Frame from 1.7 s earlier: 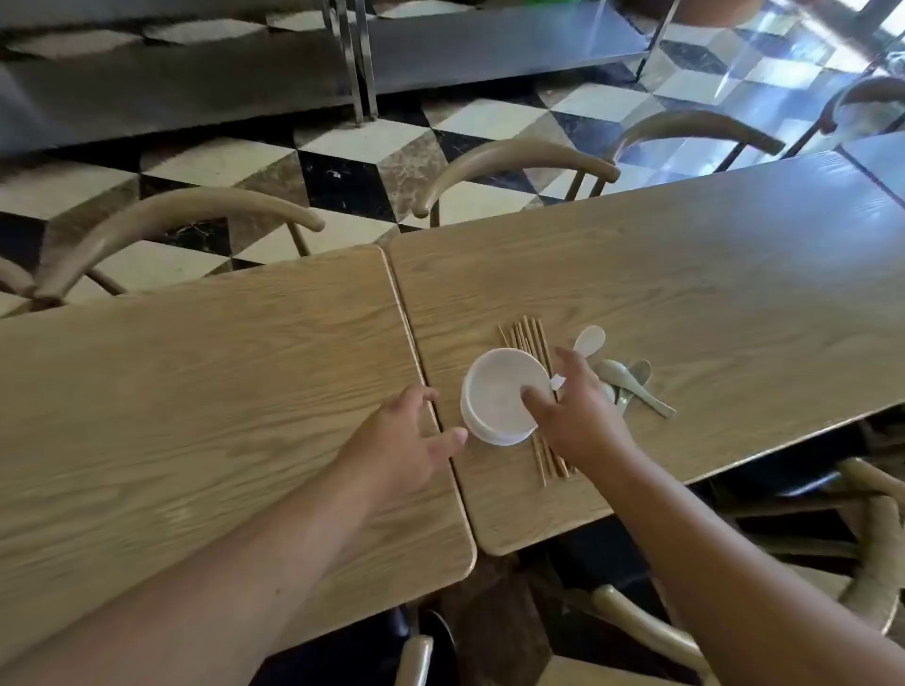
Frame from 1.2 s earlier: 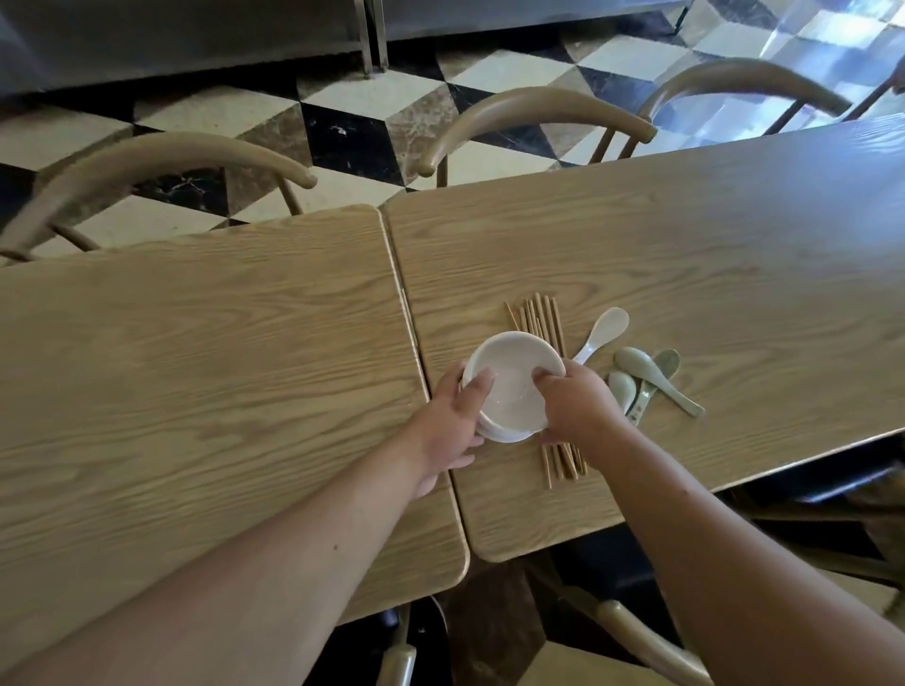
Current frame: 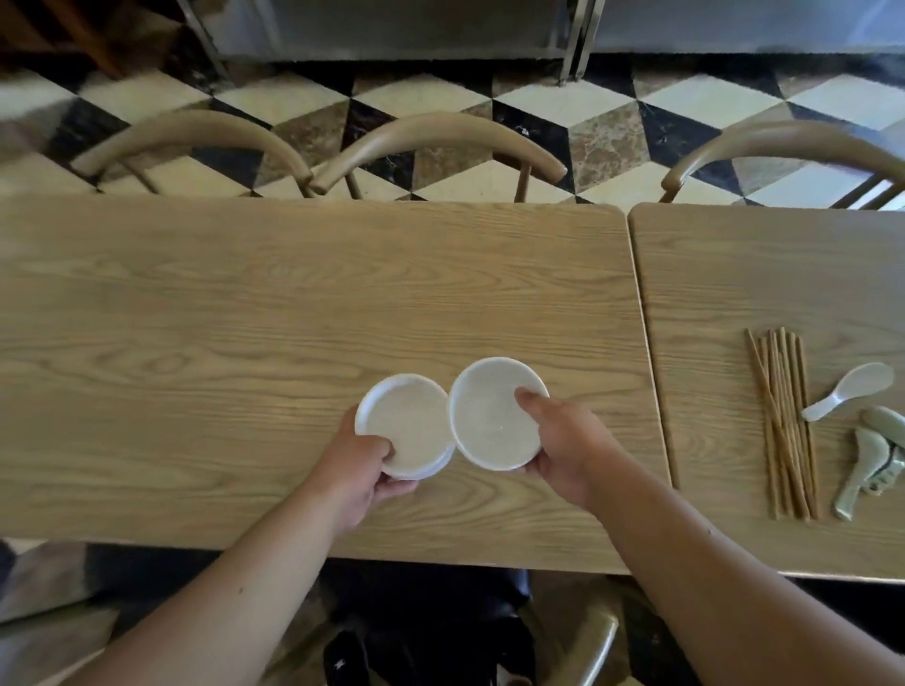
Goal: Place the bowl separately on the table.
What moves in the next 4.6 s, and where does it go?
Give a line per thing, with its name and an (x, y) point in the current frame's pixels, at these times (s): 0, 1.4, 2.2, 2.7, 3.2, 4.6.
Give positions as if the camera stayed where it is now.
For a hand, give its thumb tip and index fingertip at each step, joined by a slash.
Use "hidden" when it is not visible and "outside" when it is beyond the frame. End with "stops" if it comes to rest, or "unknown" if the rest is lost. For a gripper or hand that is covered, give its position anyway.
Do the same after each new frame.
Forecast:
small white bowl: (498, 413) (478, 428) stops
small white bowl: (404, 423) (121, 455) outside outside outside (40, 422)
left hand: (384, 456)/(384, 407) (47, 443)/(105, 430) outside outside outside outside
right hand: (517, 399)/(511, 408) (167, 447)/(172, 417) outside outside outside/(15, 445) outside

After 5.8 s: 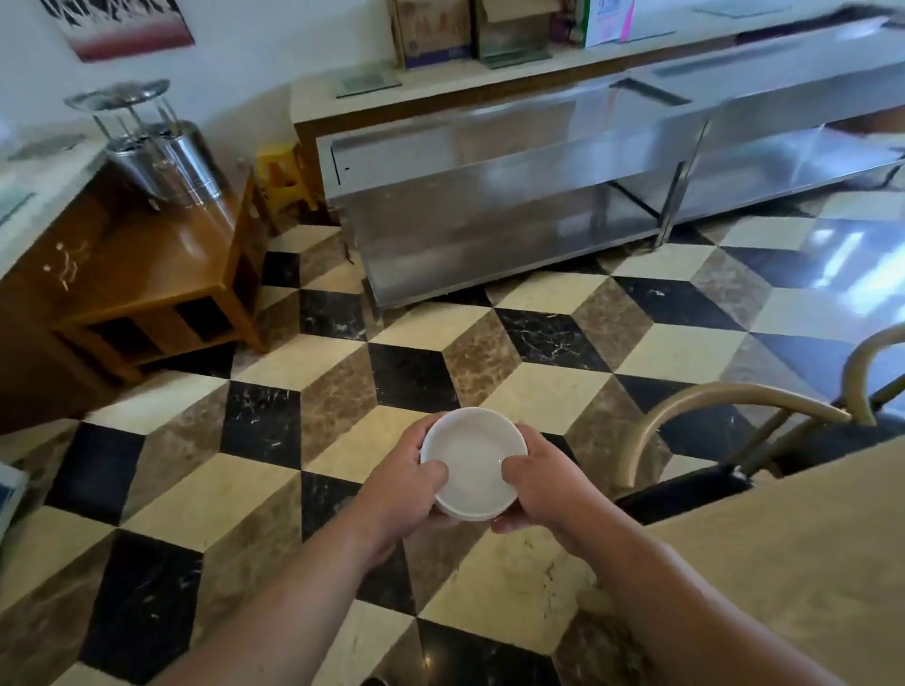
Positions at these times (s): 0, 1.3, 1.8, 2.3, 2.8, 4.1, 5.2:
small white bowl: (474, 463) (726, 273) (785, 251) (835, 430) (844, 556) (836, 569) (836, 569)
small white bowl: hidden hidden (752, 239) (812, 366) (880, 474) outside outside
left hand: (450, 464)/(455, 415) (721, 256)/(742, 236) (796, 213)/(807, 222) (810, 348)/(870, 367) (892, 449)/outside outside outside
right hand: (505, 464)/(494, 429) (749, 279)/(751, 275) (786, 260)/(781, 254) (816, 436)/(807, 440) (806, 556)/(833, 574) outside outside

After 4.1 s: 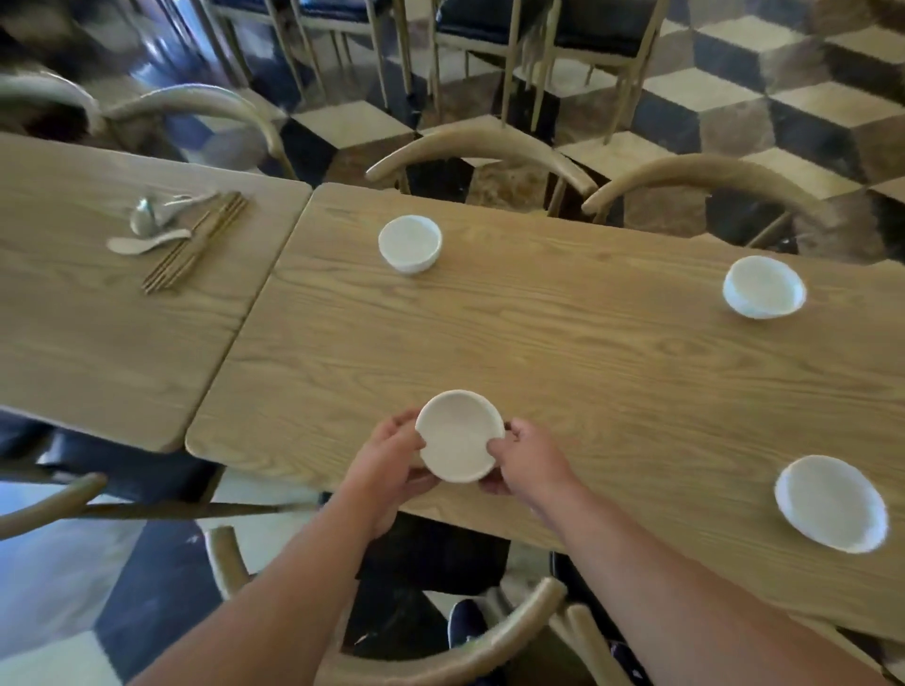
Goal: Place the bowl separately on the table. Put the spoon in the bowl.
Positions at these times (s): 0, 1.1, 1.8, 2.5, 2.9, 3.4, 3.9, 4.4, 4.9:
small white bowl: (460, 436) (416, 424) stops
left hand: (426, 434)/(429, 419) (544, 427)/(537, 404) outside outside outside outside outside outside outside
right hand: (491, 445)/(492, 427) (591, 448)/(589, 439) outside outside outside outside outside outside outside

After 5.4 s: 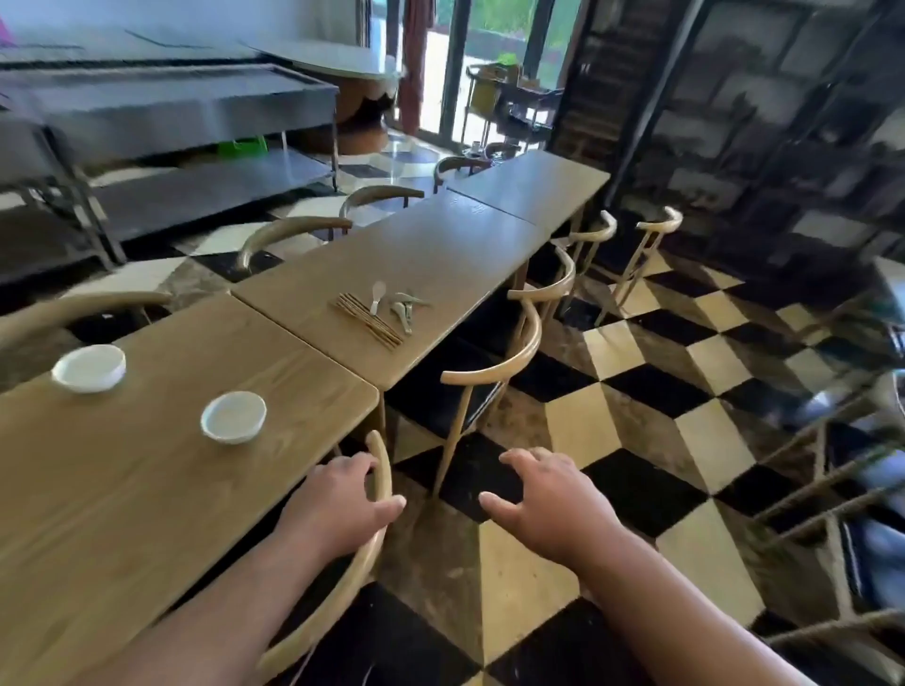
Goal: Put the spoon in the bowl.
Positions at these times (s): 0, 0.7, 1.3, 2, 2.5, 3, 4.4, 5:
white soup spoon: (376, 296) (376, 296) (376, 296) (380, 290) (378, 298) (377, 293) (284, 326) (192, 397)
gray-green soup spoon: hidden (407, 310) (407, 310) (407, 310) (406, 306) (412, 295) (292, 330) (241, 398)
pale green soup spoon: (410, 298) (410, 298) (410, 298) (405, 293) (406, 302) (414, 290) (318, 316) (260, 385)
pale green soup spoon: (402, 315) (402, 315) (402, 315) (402, 315) (390, 312) (383, 296) (306, 338) (210, 413)
left hand: (403, 492)/(377, 456) (384, 309)/(359, 302) (412, 286)/(380, 283) (409, 306)/(368, 293) (394, 314)/(374, 309) (375, 301)/(373, 309) (309, 343)/(325, 350) (217, 427)/(233, 430)
right hand: (480, 488)/(501, 446) (433, 297)/(443, 284) (434, 280)/(433, 276) (404, 301)/(417, 297) (408, 308)/(418, 308) (416, 301)/(419, 304) (322, 340)/(319, 349) (282, 371)/(273, 380)

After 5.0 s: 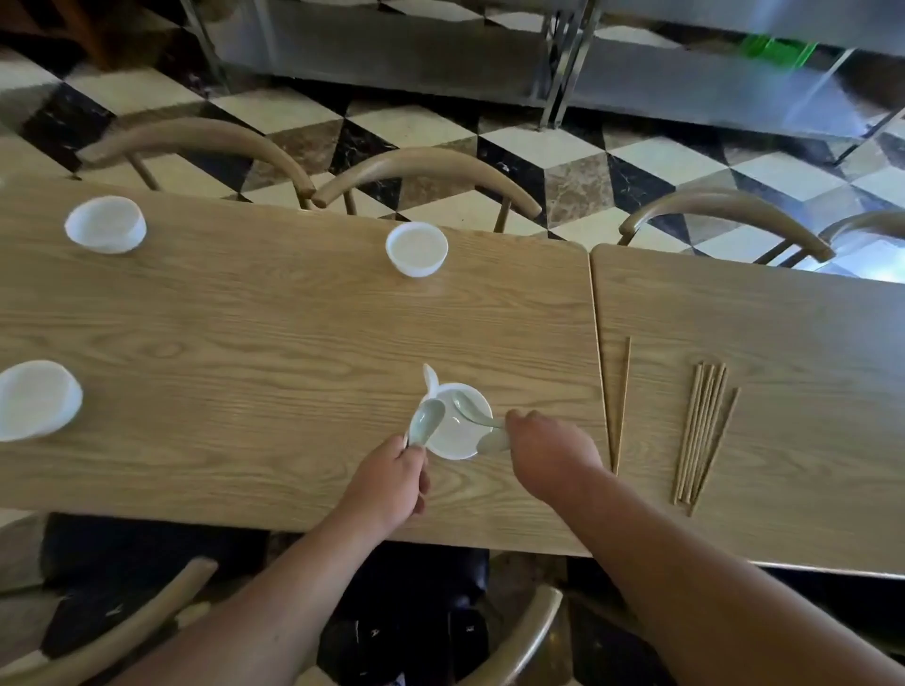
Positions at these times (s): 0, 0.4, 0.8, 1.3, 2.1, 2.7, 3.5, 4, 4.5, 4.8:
white soup spoon: (430, 385) (407, 385) (367, 373) outside outside outside outside outside outside outside
gray-green soup spoon: (475, 413) (458, 437) (464, 426) stops
pale green soup spoon: (495, 441) (476, 417) (456, 391) (119, 441) (15, 389) (39, 396) (49, 406) stops
pale green soup spoon: (423, 426) (398, 426) (363, 417) (13, 457) outside outside outside outside outside outside
left hand: (414, 448)/(420, 471) (389, 451)/(398, 474) (355, 444)/(368, 463) (25, 486)/(40, 503) outside outside outside outside outside outside
right hand: (535, 440)/(519, 432) (513, 431)/(495, 409) (479, 421)/(475, 402) (101, 460)/(98, 487) (26, 418)/(13, 437) (40, 393)/(56, 411) outside outside outside outside

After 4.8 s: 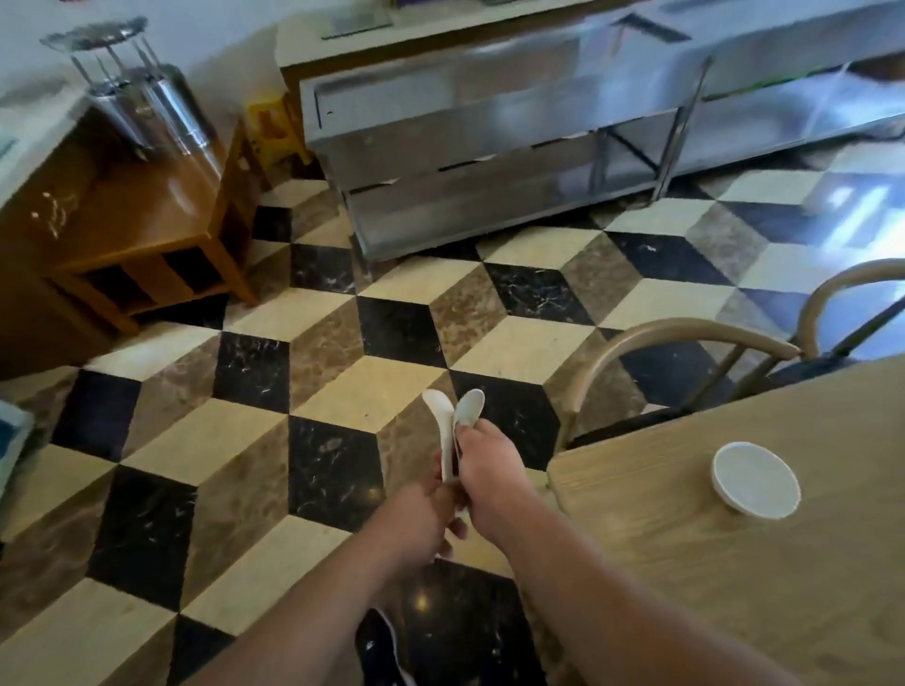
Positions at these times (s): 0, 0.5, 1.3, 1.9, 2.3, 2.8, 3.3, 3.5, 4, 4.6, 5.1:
white soup spoon: (444, 429) (478, 272) (645, 157) (762, 191) (775, 321) (817, 416) (880, 428) outside outside outside outside
pale green soup spoon: (467, 417) (501, 292) (658, 182) (747, 219) (758, 405) (746, 479) (757, 473) stops
left hand: (458, 482)/(470, 506) (455, 306)/(452, 330) (624, 182)/(609, 200) (716, 215)/(701, 233) (723, 327)/(699, 328) (757, 396)/(741, 385) (807, 410)/(784, 400) (871, 397)/(842, 403) outside outside outside
right hand: (466, 423)/(445, 434) (498, 289)/(482, 292) (641, 192)/(629, 189) (725, 229)/(713, 223) (729, 421)/(721, 413) (730, 498)/(732, 506) (822, 484)/(805, 486) outside/(877, 389) outside outside outside

